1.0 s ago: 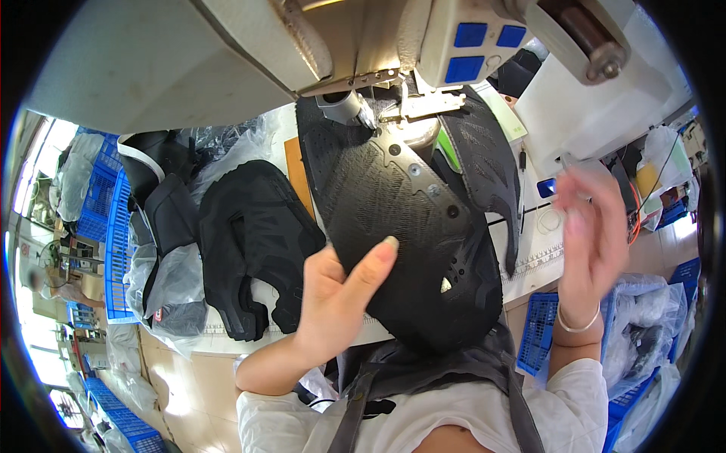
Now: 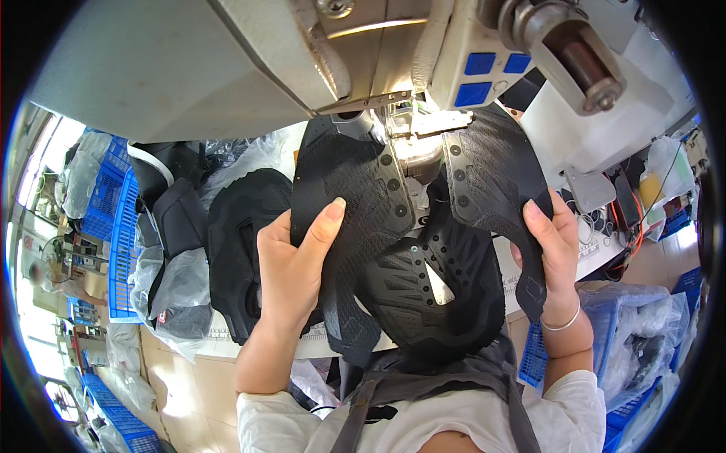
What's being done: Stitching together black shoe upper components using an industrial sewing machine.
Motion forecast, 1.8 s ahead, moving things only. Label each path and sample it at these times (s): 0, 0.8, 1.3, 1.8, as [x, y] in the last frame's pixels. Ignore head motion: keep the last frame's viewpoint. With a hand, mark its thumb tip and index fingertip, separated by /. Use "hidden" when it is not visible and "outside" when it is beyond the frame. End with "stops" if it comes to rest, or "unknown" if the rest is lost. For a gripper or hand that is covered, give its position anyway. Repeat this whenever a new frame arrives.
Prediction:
black textured shoe upper with eyelets: [357, 187] [337, 170] [325, 167] [162, 159]
left hand: [335, 206]/[344, 208] [327, 152]/[332, 152] [286, 105]/[308, 101] [133, 159]/[136, 135]
right hand: [533, 203]/[515, 187] [517, 148]/[496, 132] [497, 131]/[480, 128] [608, 245]/[597, 231]

